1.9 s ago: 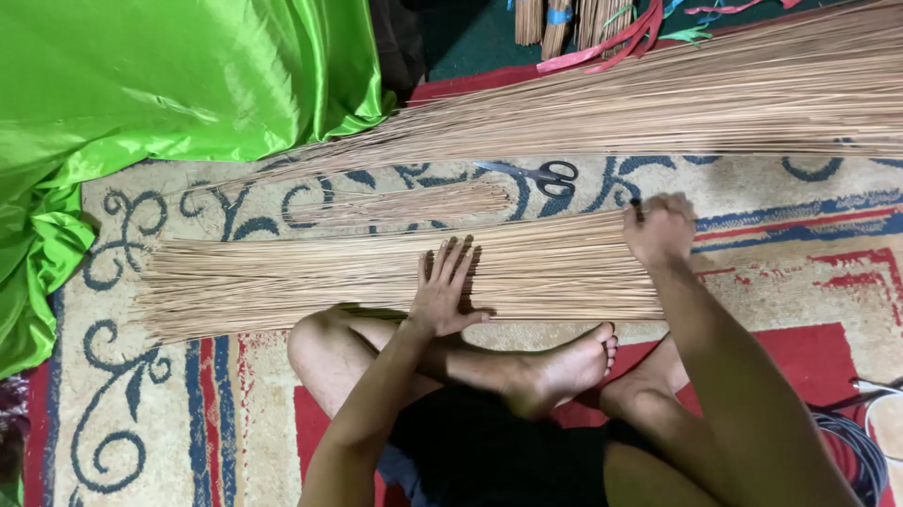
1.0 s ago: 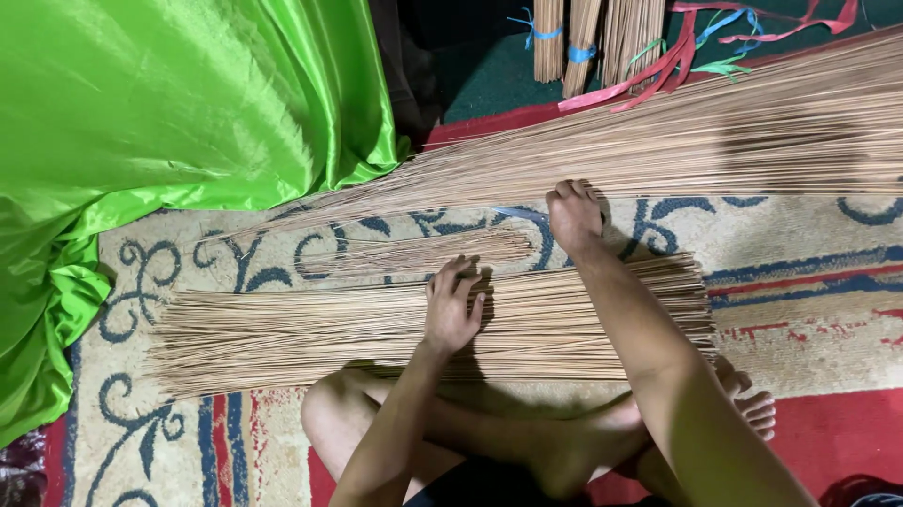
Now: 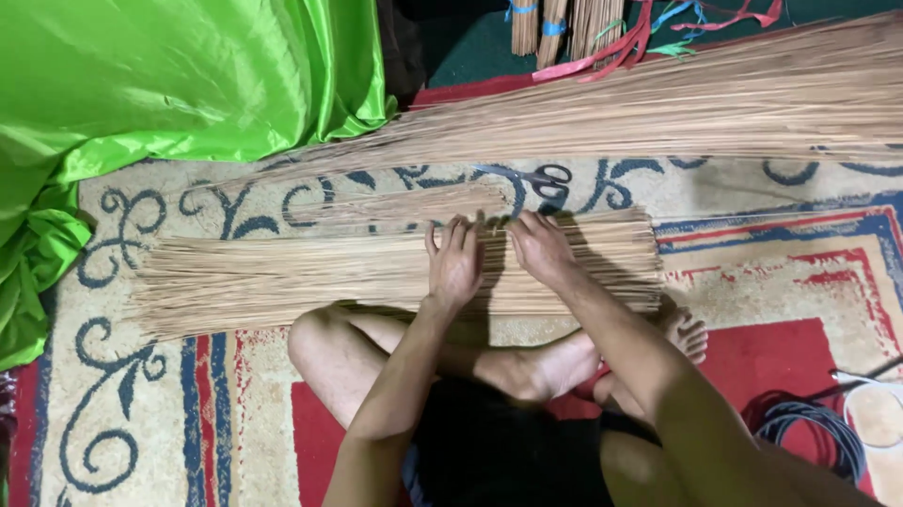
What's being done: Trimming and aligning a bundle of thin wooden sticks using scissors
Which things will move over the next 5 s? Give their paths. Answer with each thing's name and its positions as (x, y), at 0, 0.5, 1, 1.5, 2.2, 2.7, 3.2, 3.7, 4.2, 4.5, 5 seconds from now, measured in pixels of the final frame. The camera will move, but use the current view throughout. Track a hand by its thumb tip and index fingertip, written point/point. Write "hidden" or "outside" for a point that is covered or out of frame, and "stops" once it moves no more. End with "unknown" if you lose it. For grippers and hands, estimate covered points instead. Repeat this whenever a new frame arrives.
thin wooden stick: (564, 225) (501, 252) (485, 252) (465, 252) (454, 253) (447, 242) (442, 246) hidden hidden hidden hidden
left hand: (482, 251)/(480, 225) (428, 269)/(429, 263) (473, 264)/(473, 264) (489, 268)/(489, 266) (500, 266)/(500, 265) (498, 249)/(499, 246) (505, 254)/(504, 253) (502, 261)/(516, 248) (498, 263)/(510, 244) (498, 267)/(510, 245) (499, 257)/(503, 255)
right hand: (507, 233)/(510, 229) (546, 255)/(548, 252) (527, 264)/(528, 259) (521, 267)/(523, 264) (546, 262)/(548, 258) (623, 244)/(619, 243) (632, 248)/(631, 249) (648, 251)/(653, 254) (648, 249)/(646, 248) (646, 251)/(646, 244) (662, 242)/(650, 239)

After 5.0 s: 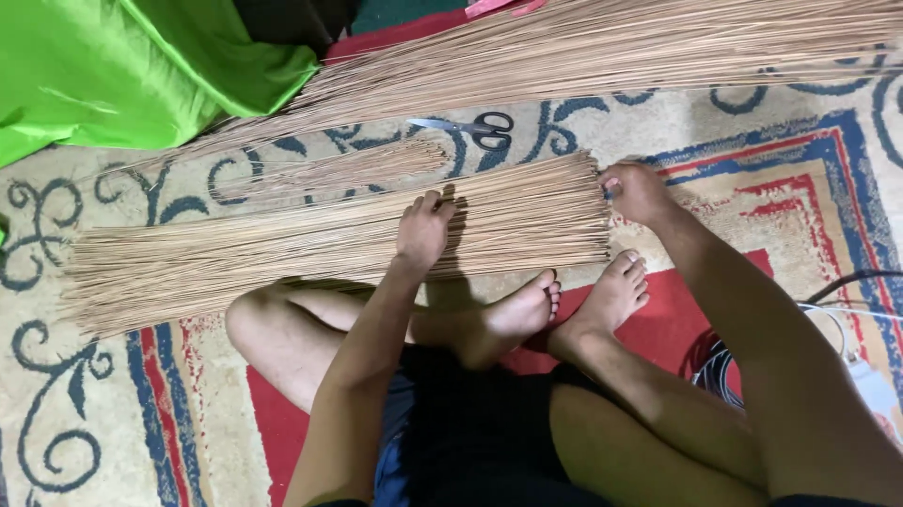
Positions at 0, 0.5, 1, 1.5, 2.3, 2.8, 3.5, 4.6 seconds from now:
thin wooden stick: hidden hidden hidden (505, 96) (493, 119) (482, 193) (462, 202) (419, 205)
left hand: (445, 216)/(449, 214) (457, 215)/(457, 210) (433, 167)/(429, 162) (414, 111)/(411, 110) (419, 154)/(421, 148) (426, 218)/(422, 215) (427, 222)/(430, 221) (410, 221)/(414, 219)
right hand: (611, 186)/(599, 184) (612, 182)/(601, 179) (528, 146)/(530, 146) (486, 123)/(488, 117) (465, 151)/(459, 123) (478, 202)/(482, 199) (496, 211)/(495, 205) (522, 205)/(522, 200)

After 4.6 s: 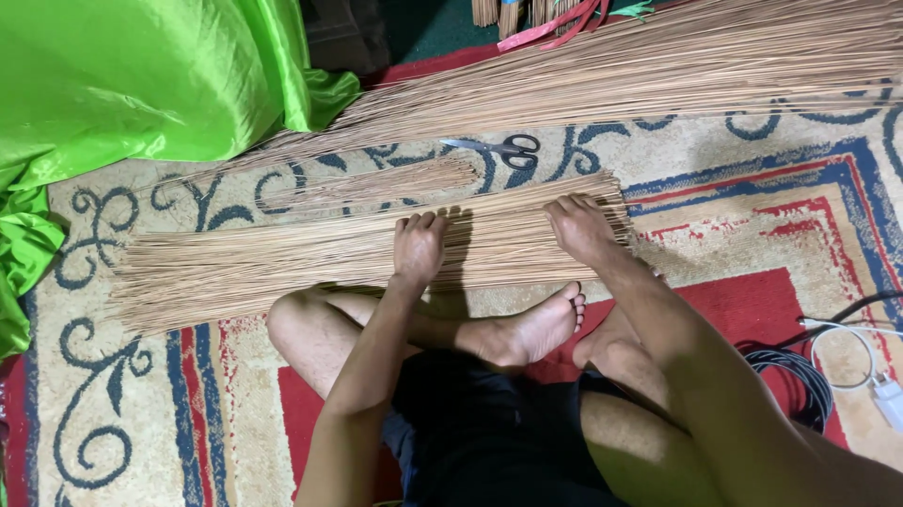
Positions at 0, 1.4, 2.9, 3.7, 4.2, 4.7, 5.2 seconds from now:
thin wooden stick: (451, 215) (440, 211) (429, 196) (428, 196) (432, 196) (456, 203) (509, 200)
left hand: (443, 230)/(446, 228) (476, 221)/(481, 218) (457, 208)/(462, 206) (456, 203)/(462, 201) (460, 203)/(462, 203) (498, 223)/(512, 217) (472, 218)/(481, 213)
right hand: (548, 217)/(549, 212) (617, 210)/(615, 204) (613, 166)/(625, 148) (609, 165)/(623, 148) (613, 170)/(631, 146) (530, 220)/(522, 212) (563, 210)/(563, 210)

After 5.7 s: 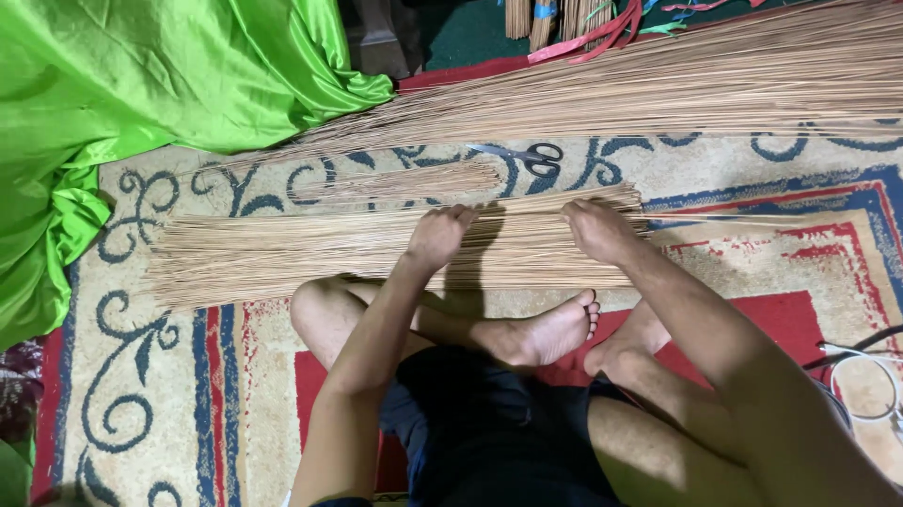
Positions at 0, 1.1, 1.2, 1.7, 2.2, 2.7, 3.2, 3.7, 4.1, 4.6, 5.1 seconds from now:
black-handled scissors: (521, 155) (521, 155) (521, 155) (521, 155) (521, 155) (521, 155) (525, 144) (496, 148) (477, 149) stops
thin wooden stick: (578, 211) (633, 242) (641, 234) (649, 245) (640, 230) (638, 208) (589, 214) stops
left hand: (460, 228)/(469, 224) (493, 234)/(499, 229) (484, 232)/(494, 227) (464, 234)/(472, 230) (452, 209)/(445, 199) (447, 192)/(445, 181) (452, 183)/(450, 169) (466, 179)/(468, 167) (472, 181)/(473, 167) stops
right hand: (571, 226)/(563, 220) (519, 232)/(516, 231) (528, 232)/(524, 229) (530, 238)/(522, 236) (504, 214)/(501, 218) (537, 172)/(533, 165) (548, 168)/(554, 157) (522, 161)/(534, 146) (497, 158)/(512, 138) (497, 160)/(508, 139) (492, 165)/(504, 137)

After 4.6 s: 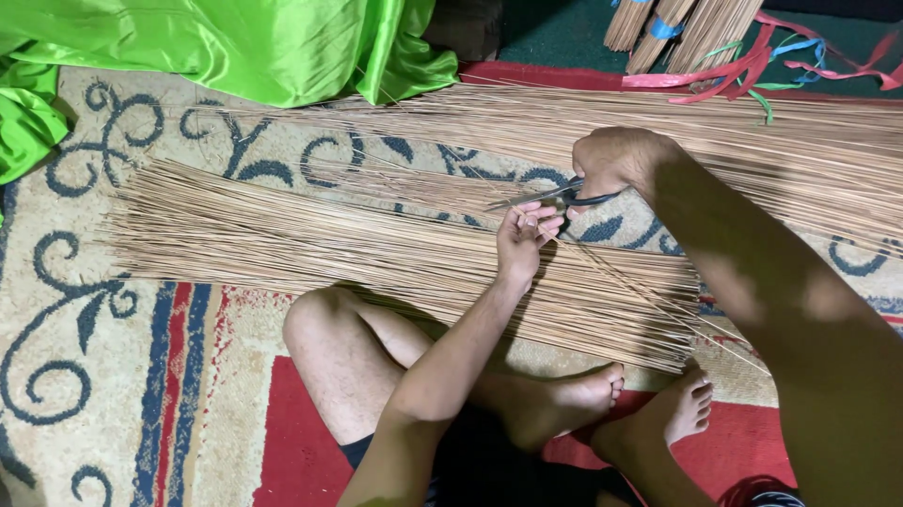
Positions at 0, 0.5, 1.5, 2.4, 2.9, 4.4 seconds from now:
black-handled scissors: (552, 196) (548, 197) (542, 217) (607, 193) stops
thin wooden stick: (656, 299) (657, 301) (643, 284) (678, 301) (714, 312) (711, 312)
left hand: (531, 218)/(536, 202) (529, 219)/(534, 205) (532, 230)/(534, 220) (509, 226)/(511, 214) (495, 219)/(497, 207) (491, 270)/(498, 254)
right hand: (578, 217)/(593, 191) (568, 219)/(587, 185) (568, 199)/(569, 200) (629, 220)/(637, 210) (600, 227)/(597, 225) (594, 284)/(596, 282)

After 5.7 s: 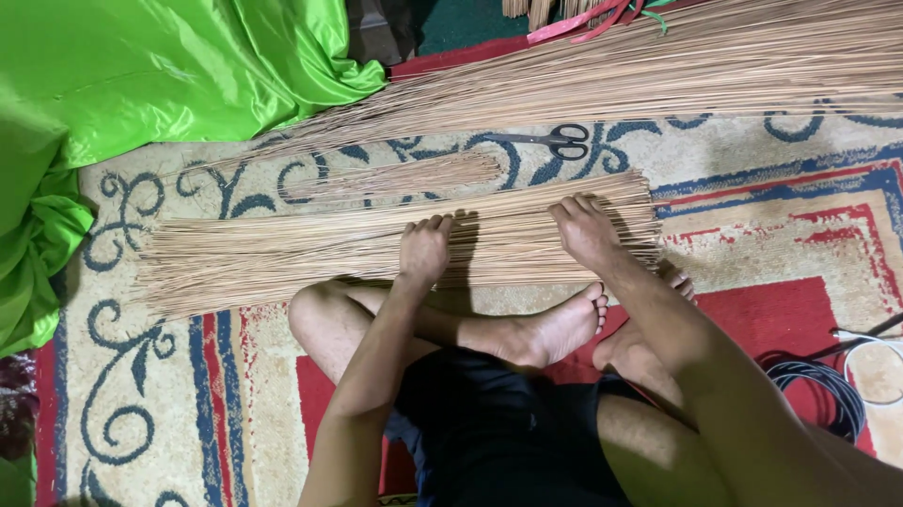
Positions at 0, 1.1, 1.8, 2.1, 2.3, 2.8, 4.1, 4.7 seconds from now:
thin wooden stick: hidden hidden (563, 118) (559, 119) (558, 118) (592, 168) (539, 207) (508, 207)
left hand: (442, 236)/(452, 225) (455, 197)/(449, 195) (442, 133)/(442, 129) (439, 131)/(440, 129) (438, 133)/(443, 128) (437, 206)/(442, 183) (463, 225)/(467, 221) (487, 227)/(491, 227)
right hand: (558, 220)/(558, 217) (544, 185)/(546, 177) (507, 148)/(510, 141) (505, 151)/(508, 142) (496, 148)/(499, 133) (515, 183)/(517, 179) (539, 214)/(543, 211) (517, 221)/(519, 218)

